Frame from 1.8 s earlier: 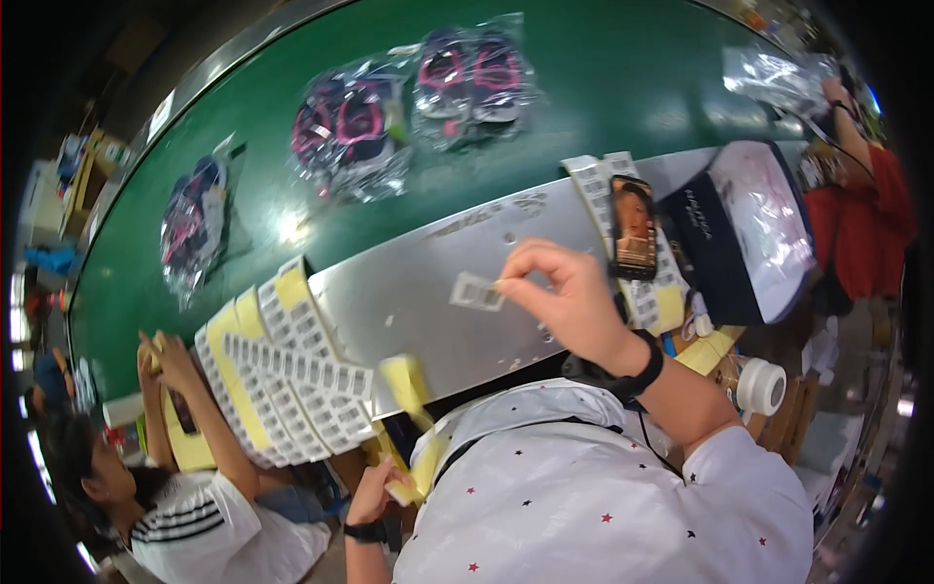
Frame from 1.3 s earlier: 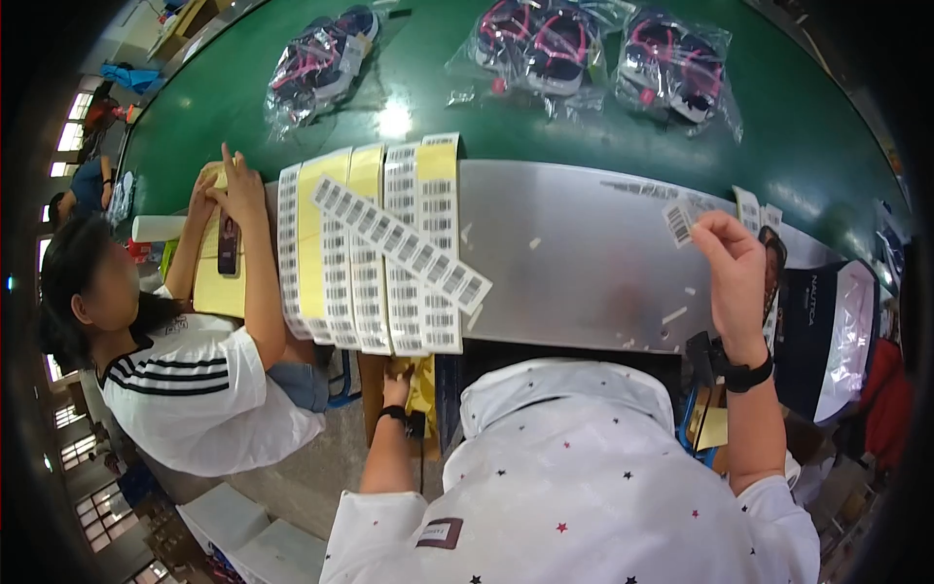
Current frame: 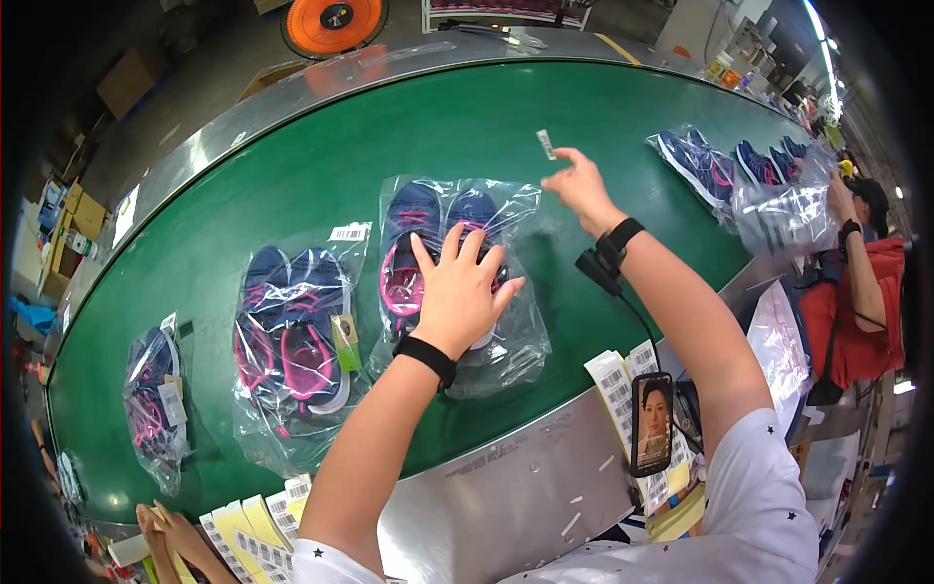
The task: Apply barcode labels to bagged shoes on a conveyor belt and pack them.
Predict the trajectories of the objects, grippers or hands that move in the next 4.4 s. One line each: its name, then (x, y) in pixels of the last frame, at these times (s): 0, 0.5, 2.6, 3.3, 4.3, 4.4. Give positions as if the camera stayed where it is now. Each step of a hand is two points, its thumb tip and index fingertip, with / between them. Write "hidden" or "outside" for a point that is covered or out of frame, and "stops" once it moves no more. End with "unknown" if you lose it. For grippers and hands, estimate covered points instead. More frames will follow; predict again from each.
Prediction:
strip of barcode labels: hidden hidden outside outside outside (464, 557)
barcode label: (546, 143) (507, 198) (333, 278) stops
barcode label: hidden hidden hidden (473, 583) (432, 574) (427, 573)
bagged navy and pink shoes: (452, 277) (444, 281) (304, 370) stops
left hand: (517, 281)/(494, 249) (502, 289)/(483, 262) outside outside (417, 550)/(395, 521) (393, 539)/(370, 510)
right hand: (546, 189)/(554, 162) (512, 194)/(516, 197) outside outside/(478, 571) (454, 569)/(462, 568) (458, 566)/(464, 559)

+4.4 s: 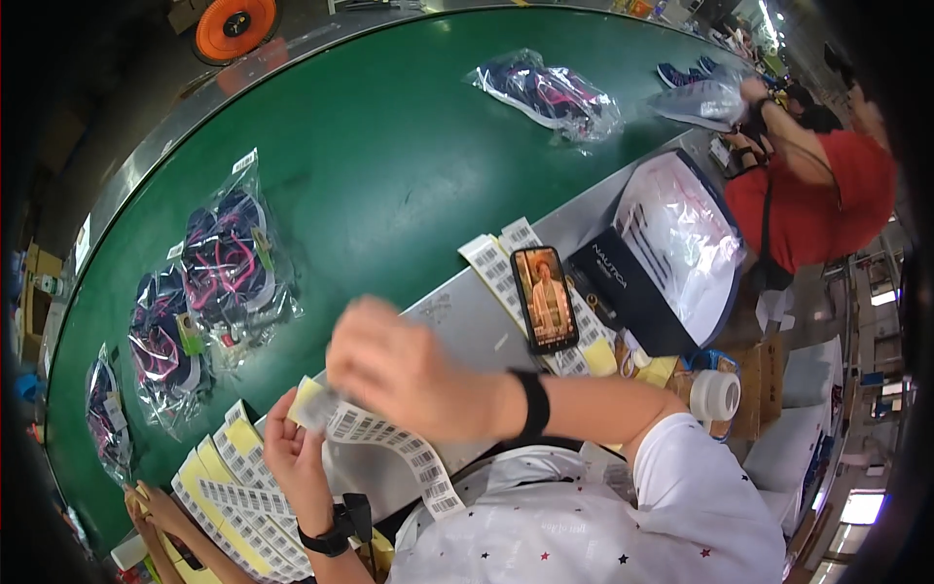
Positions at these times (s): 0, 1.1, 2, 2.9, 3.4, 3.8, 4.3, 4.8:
strip of barcode labels: (391, 438) (399, 437) (399, 439) (397, 439) (363, 416) (402, 425) (394, 431) (424, 442)
barcode label: (321, 401) (282, 166) (370, 105) (335, 154) stops
bagged navy and pink shoes: (547, 96) (357, 190) (316, 232) stops
bagged navy and pink shoes: hidden (537, 70) (537, 70) (537, 70) (575, 97) (515, 123) (404, 191) (404, 191)
left hand: (317, 416)/(296, 390) (352, 441)/(337, 413) (362, 447)/(352, 415) (350, 448)/(345, 418) (365, 451)/(357, 426) (367, 443)/(360, 417) (329, 397)/(321, 381) (380, 416)/(372, 402)
right hand: (342, 381)/(346, 371) (321, 226)/(306, 169) (391, 121)/(395, 110) (385, 140)/(390, 122) (590, 119)/(589, 112) (512, 124)/(507, 125) (374, 392)/(376, 389) (403, 402)/(399, 395)

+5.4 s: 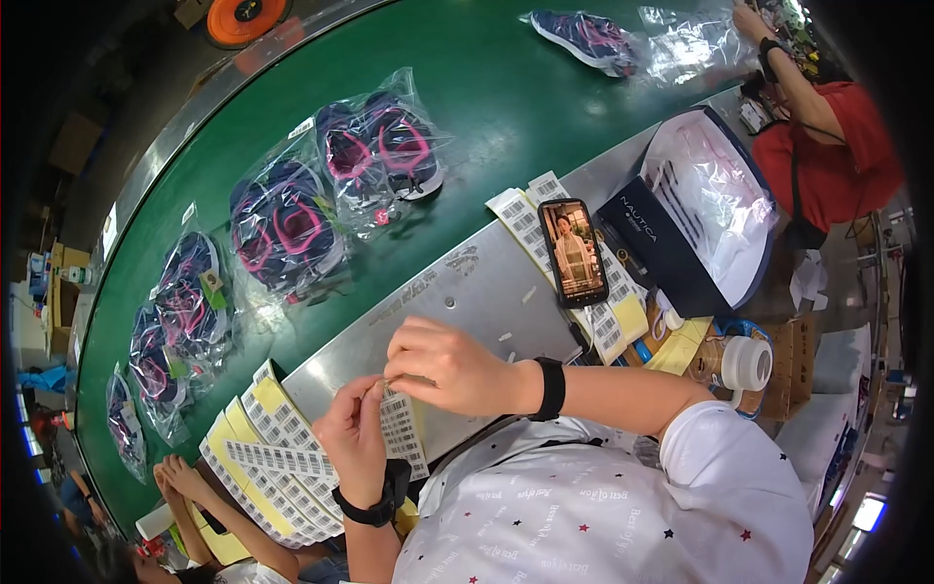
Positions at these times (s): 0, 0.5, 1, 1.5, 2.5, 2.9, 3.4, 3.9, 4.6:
strip of barcode labels: (401, 431) (404, 425) (399, 412) (403, 422) (411, 428) (420, 424) (418, 423) (405, 406) (417, 412)
barcode label: hidden hidden (352, 394) (347, 408) (357, 405) (359, 405) (336, 414) (311, 424) (244, 274)
left hand: (376, 386)/(376, 382) (363, 382)/(365, 377) (385, 383)/(371, 363) (388, 389)/(376, 369) (392, 392)/(377, 368) (402, 389)/(386, 363) (403, 393)/(379, 358) (384, 396)/(351, 362) (402, 405)/(368, 383)
right hand: (401, 388)/(399, 380) (405, 389)/(392, 375) (417, 374)/(391, 363) (407, 383)/(383, 376) (387, 386)/(383, 382) (397, 383)/(385, 379) (401, 393)/(393, 388) (386, 387)/(370, 380) (343, 239)/(301, 194)

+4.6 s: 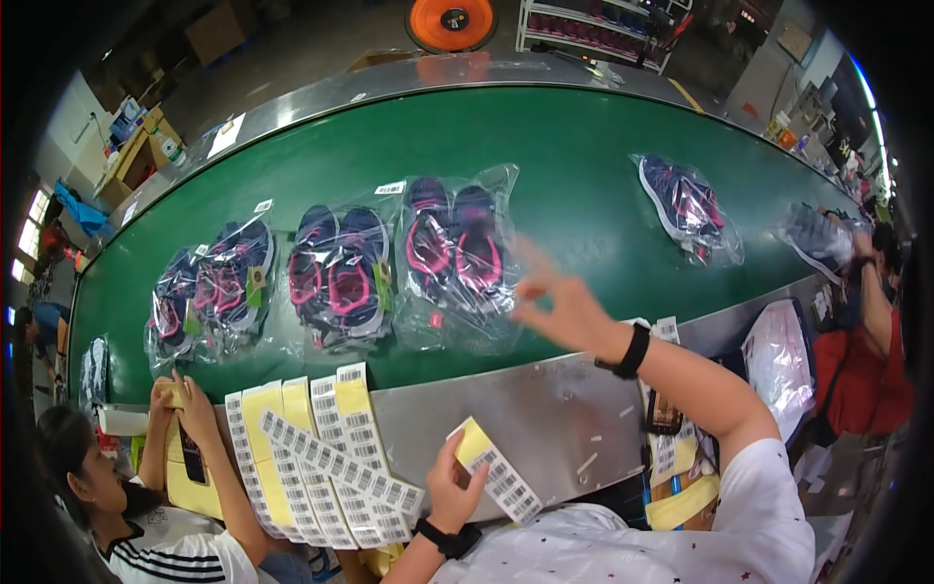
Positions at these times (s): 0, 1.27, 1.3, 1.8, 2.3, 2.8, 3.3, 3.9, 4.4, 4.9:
strip of barcode labels: (496, 474) (496, 478) (496, 478) (498, 477) (507, 477) (516, 471) (545, 462) (570, 474) (557, 463) (556, 457)
barcode label: (504, 296) (518, 175) (517, 174) (509, 186) (465, 200) stops
bagged navy and pink shoes: (684, 206) (684, 206) (684, 206) (684, 206) (684, 206) (639, 219) (560, 240) stops
left hand: (484, 464)/(461, 433) (488, 485)/(475, 457) (489, 485)/(475, 457) (491, 485)/(478, 457) (499, 481)/(486, 453) (501, 455)/(491, 436) (529, 435)/(522, 416) (543, 452)/(543, 439) (538, 443)/(535, 423) (549, 438)/(549, 422)
right hand: (524, 305)/(515, 250) (524, 188)/(523, 191) (522, 186)/(521, 189) (503, 195)/(507, 193) (614, 173)/(614, 169) (616, 224)/(616, 207) (540, 433)/(543, 430) (586, 450)/(588, 446) (580, 447)/(581, 441) (575, 429)/(579, 423)

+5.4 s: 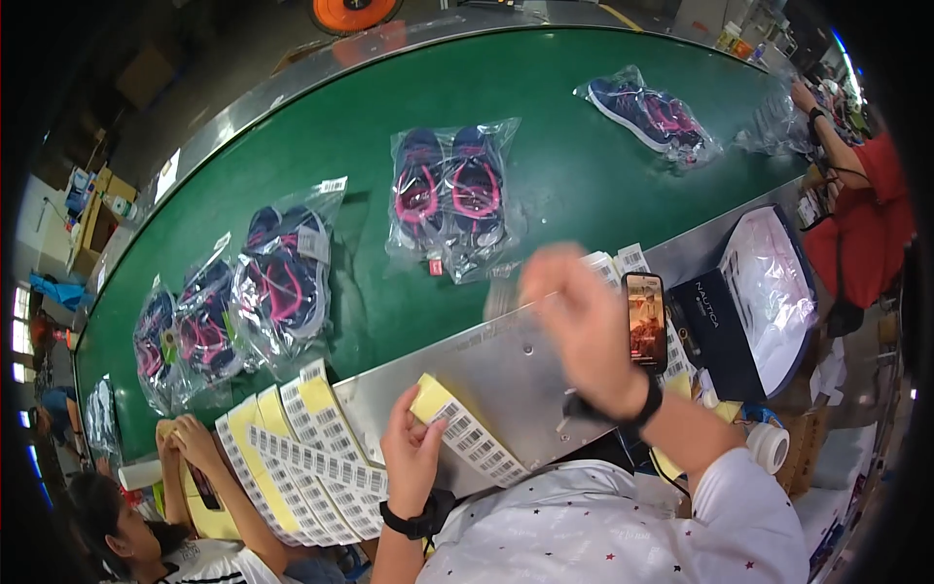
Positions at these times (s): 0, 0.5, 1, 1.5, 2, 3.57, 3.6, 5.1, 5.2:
strip of barcode labels: (467, 434) (482, 434) (482, 431) (484, 433) (492, 429) (533, 430) (535, 430) (513, 437) (513, 438)
barcode label: (502, 292) (542, 110) (512, 113) (504, 130) (495, 149) stops
barcode label: hidden hidden hidden hidden hidden (552, 425) (571, 415) (576, 130) (568, 131)
bagged navy and pink shoes: (649, 118) (649, 118) (649, 118) (649, 118) (626, 118) (526, 197) stops
left hand: (446, 421)/(422, 388) (436, 424)/(421, 395) (440, 428)/(423, 397) (441, 427)/(428, 399) (455, 417)/(445, 393) (525, 423)/(506, 386) (522, 421)/(502, 382) (506, 447)/(491, 419) (507, 446)/(490, 418)
right hand: (536, 291)/(532, 291) (514, 142)/(539, 124) (522, 126)/(526, 124) (512, 142)/(511, 137) (644, 140)/(643, 132) (567, 428)/(572, 425) (573, 430)/(576, 427) (552, 155)/(576, 142) (546, 160)/(568, 146)

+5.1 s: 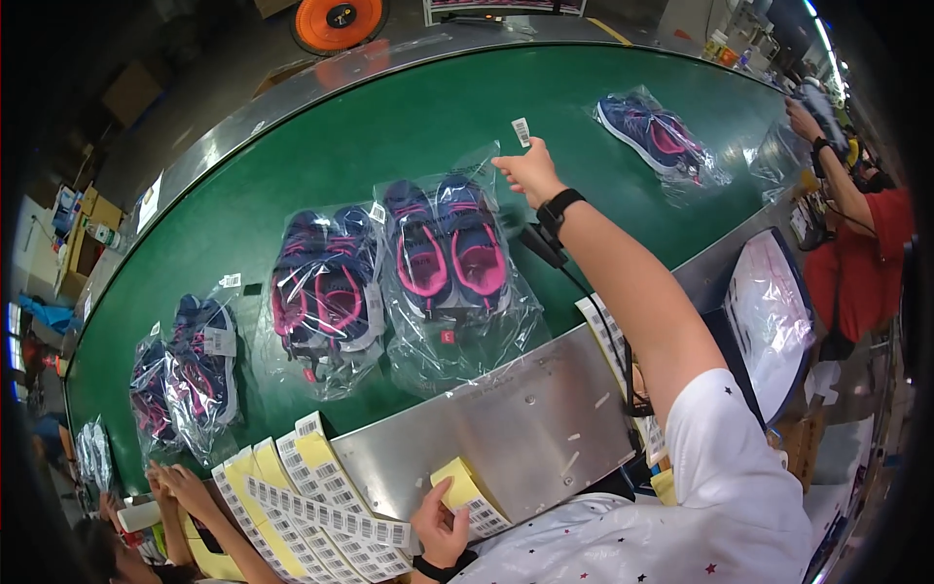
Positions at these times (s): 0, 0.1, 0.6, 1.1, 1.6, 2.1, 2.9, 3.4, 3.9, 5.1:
strip of barcode labels: (470, 498) (469, 499) (469, 497) (474, 498) (480, 493) (484, 492) (490, 488) (501, 469) (551, 478) (509, 457)
barcode label: (521, 131) (511, 132) (522, 143) (481, 168) (477, 168) (475, 176) stops
barcode label: hidden hidden hidden hidden hidden hidden hidden hidden (520, 456) (590, 167)
bagged navy and pink shoes: (654, 136) (654, 136) (654, 136) (654, 136) (654, 136) (654, 136) (613, 151) (532, 225) stops
left hand: (463, 508)/(446, 482) (463, 507)/(445, 481) (460, 511)/(450, 482) (467, 506)/(457, 488) (473, 506)/(460, 482) (480, 504)/(467, 480) (488, 494)/(475, 477) (458, 460)/(452, 448) (507, 464)/(500, 449) (487, 446)/(461, 422)
right hand: (496, 162)/(527, 137) (490, 167)/(518, 142) (531, 151)/(535, 149) (482, 171)/(487, 172) (479, 171)/(483, 171) (474, 180)/(481, 177) (622, 171)/(621, 166) (507, 442)/(515, 433) (549, 447)/(552, 436) (586, 196)/(593, 182)

